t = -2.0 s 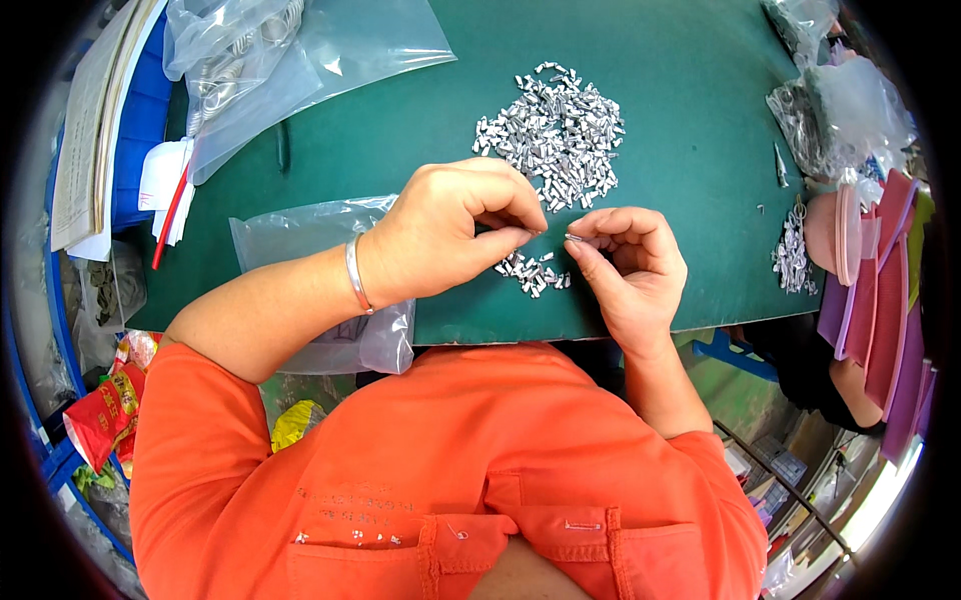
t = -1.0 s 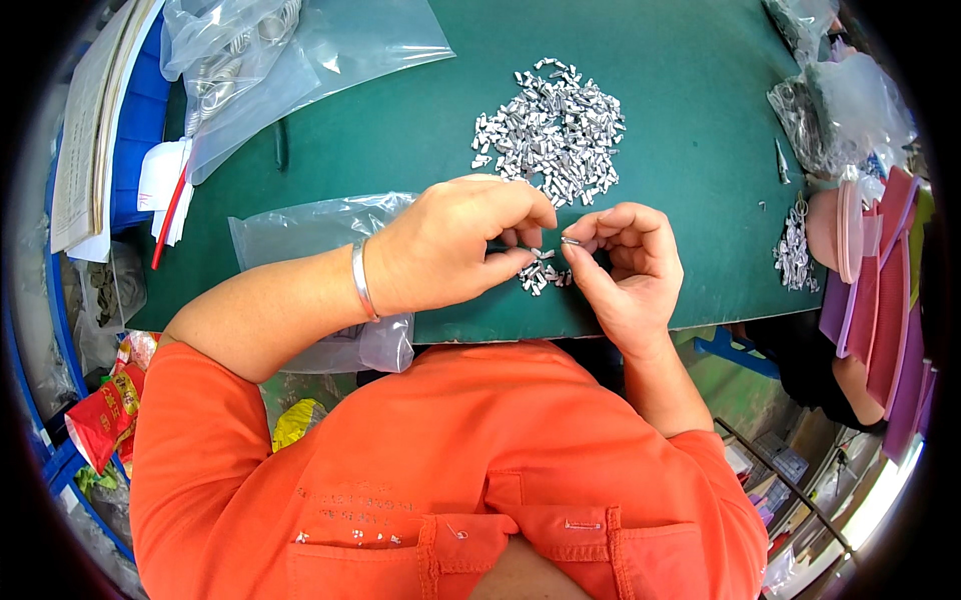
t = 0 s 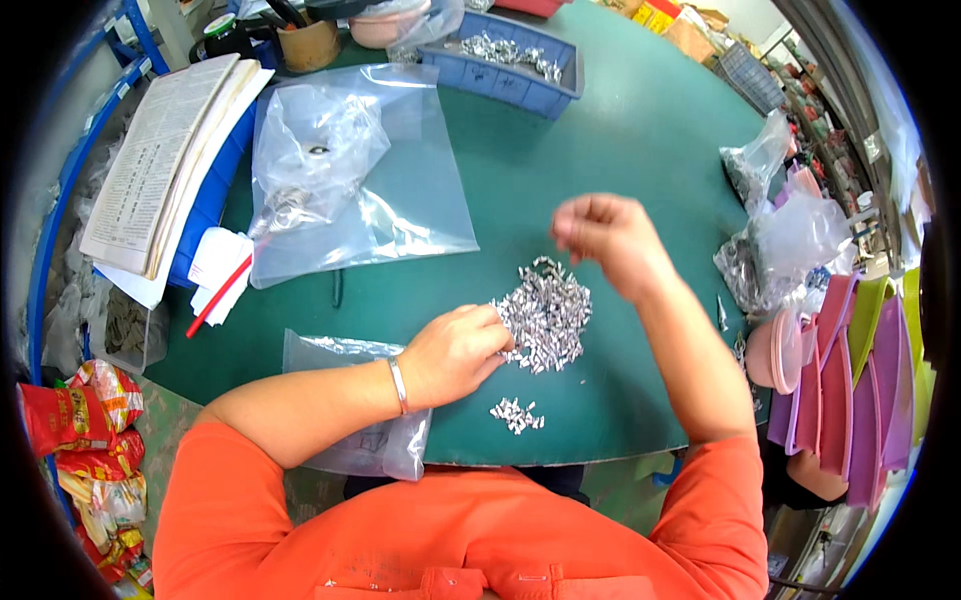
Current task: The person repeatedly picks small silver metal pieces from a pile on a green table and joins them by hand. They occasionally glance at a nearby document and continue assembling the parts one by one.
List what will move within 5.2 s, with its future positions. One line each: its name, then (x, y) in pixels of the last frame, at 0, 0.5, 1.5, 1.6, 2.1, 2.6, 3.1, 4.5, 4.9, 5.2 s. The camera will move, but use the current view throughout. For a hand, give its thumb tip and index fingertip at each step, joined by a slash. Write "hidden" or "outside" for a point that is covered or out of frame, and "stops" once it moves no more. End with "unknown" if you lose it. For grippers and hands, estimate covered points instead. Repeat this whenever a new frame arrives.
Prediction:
small silver metal piece: hidden hidden (547, 377) (545, 374) (534, 391) (522, 389) (522, 390) (531, 397) (530, 398) (526, 404)
left hand: (501, 361)/(505, 348) (501, 349)/(510, 339) (515, 378)/(519, 365) (515, 383)/(520, 370) (517, 390)/(520, 384) (506, 387)/(507, 386) (504, 388)/(506, 387) (510, 399)/(518, 395) stops
right hand: (560, 223)/(552, 216) (580, 305)/(571, 295) (558, 386)/(558, 378) (553, 386)/(551, 378) (545, 392)/(552, 383) (562, 383)/(567, 378) (559, 388)/(561, 383) (538, 401)/(558, 396) (535, 403)/(554, 397) (536, 410)/(540, 408)

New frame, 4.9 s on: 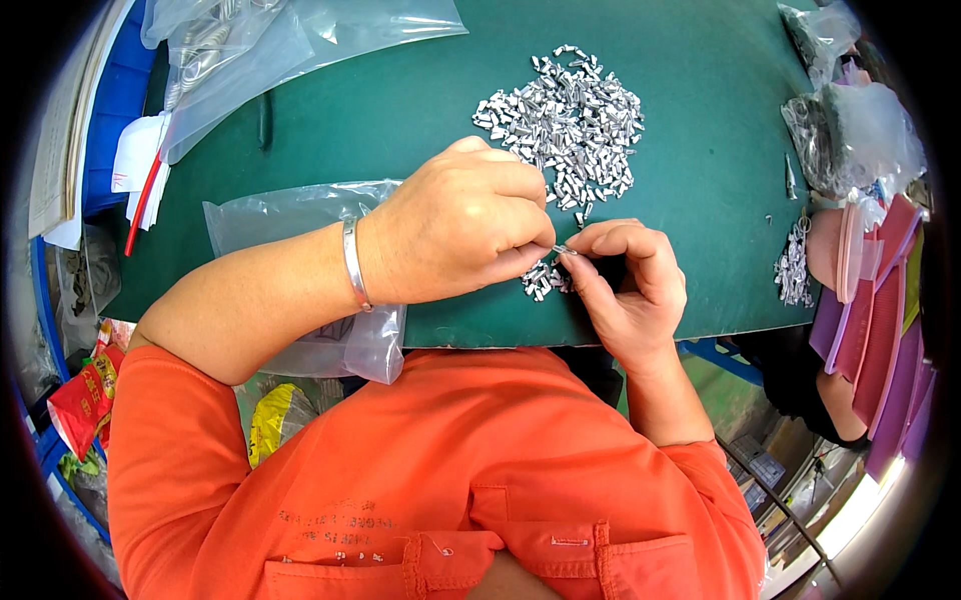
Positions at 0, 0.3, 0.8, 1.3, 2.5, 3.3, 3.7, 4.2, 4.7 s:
small silver metal piece: hidden hidden hidden (546, 206) (555, 239) (556, 258) (557, 256) hidden hidden
small silver metal piece: hidden hidden hidden (590, 224) (572, 243) (578, 254) (572, 254) hidden hidden
left hand: (526, 249)/(539, 245) (524, 260)/(536, 254) (524, 205)/(538, 187) (517, 204)/(529, 195) (540, 243)/(543, 230) (530, 252)/(538, 248) (530, 253)/(534, 247) (516, 219)/(525, 215) (524, 215)/(537, 209)
right hand: (564, 255)/(592, 249) (566, 267)/(573, 264) (581, 230)/(587, 217) (599, 229)/(602, 219) (573, 248)/(600, 244) (582, 258)/(607, 263) (574, 259)/(598, 262) (607, 237)/(612, 224) outside

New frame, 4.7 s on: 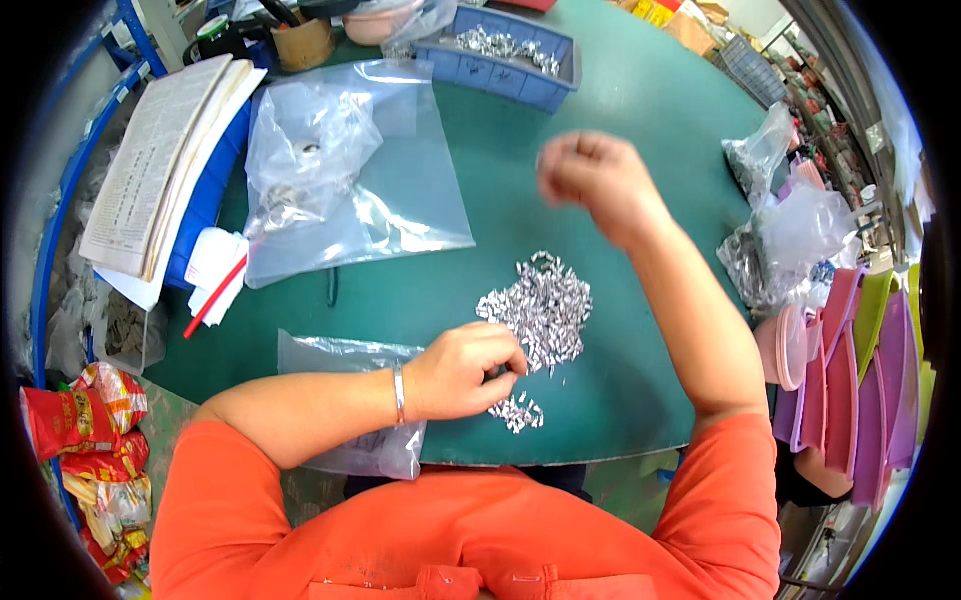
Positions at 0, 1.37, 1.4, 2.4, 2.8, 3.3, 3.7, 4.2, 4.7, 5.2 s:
small silver metal piece: hidden hidden hidden (539, 386) (540, 388) (540, 389) (540, 385) (560, 341) hidden hidden
left hand: (506, 375)/(515, 371) (502, 372)/(518, 365) (502, 373)/(518, 365) (516, 382)/(526, 354) (516, 387)/(527, 356) (516, 387)/(529, 356) (515, 391)/(528, 364) (478, 348)/(481, 325) (491, 356)/(489, 338) (491, 314)/(500, 310)
right hand: (551, 158)/(542, 153) (566, 374)/(565, 366) (567, 374)/(566, 367) (541, 393)/(549, 385) (539, 394)/(560, 387) (539, 397)/(560, 387) (543, 389)/(545, 378) (565, 344)/(560, 334) (579, 81)/(568, 74) (549, 351)/(551, 328)

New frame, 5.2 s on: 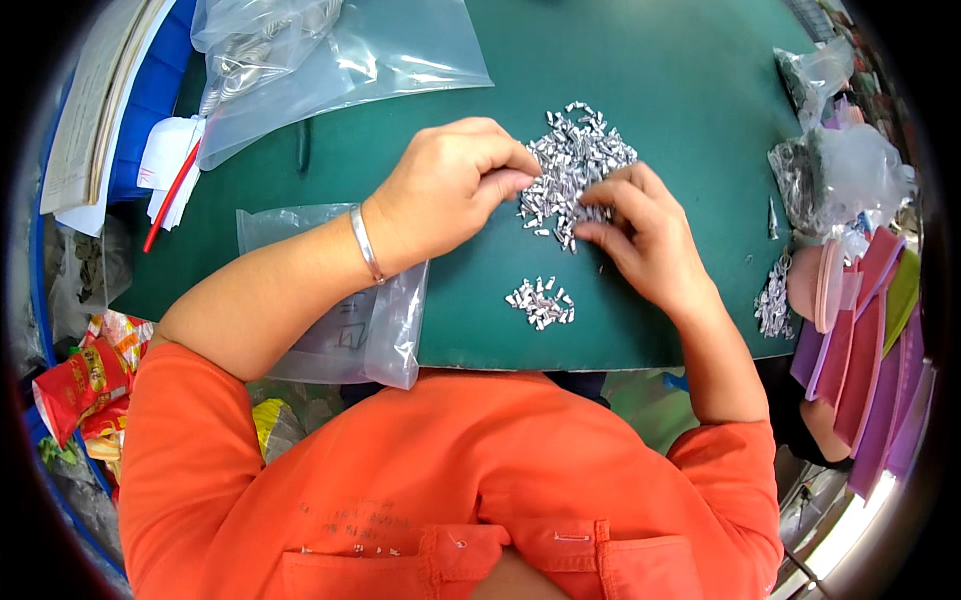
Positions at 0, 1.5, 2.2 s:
small silver metal piece: hidden (543, 208) (558, 226)
left hand: (515, 174)/(527, 168) (537, 198)/(543, 191) (543, 221)/(549, 194)
right hand: (585, 227)/(590, 198) (620, 182)/(619, 172) (561, 238)/(575, 226)

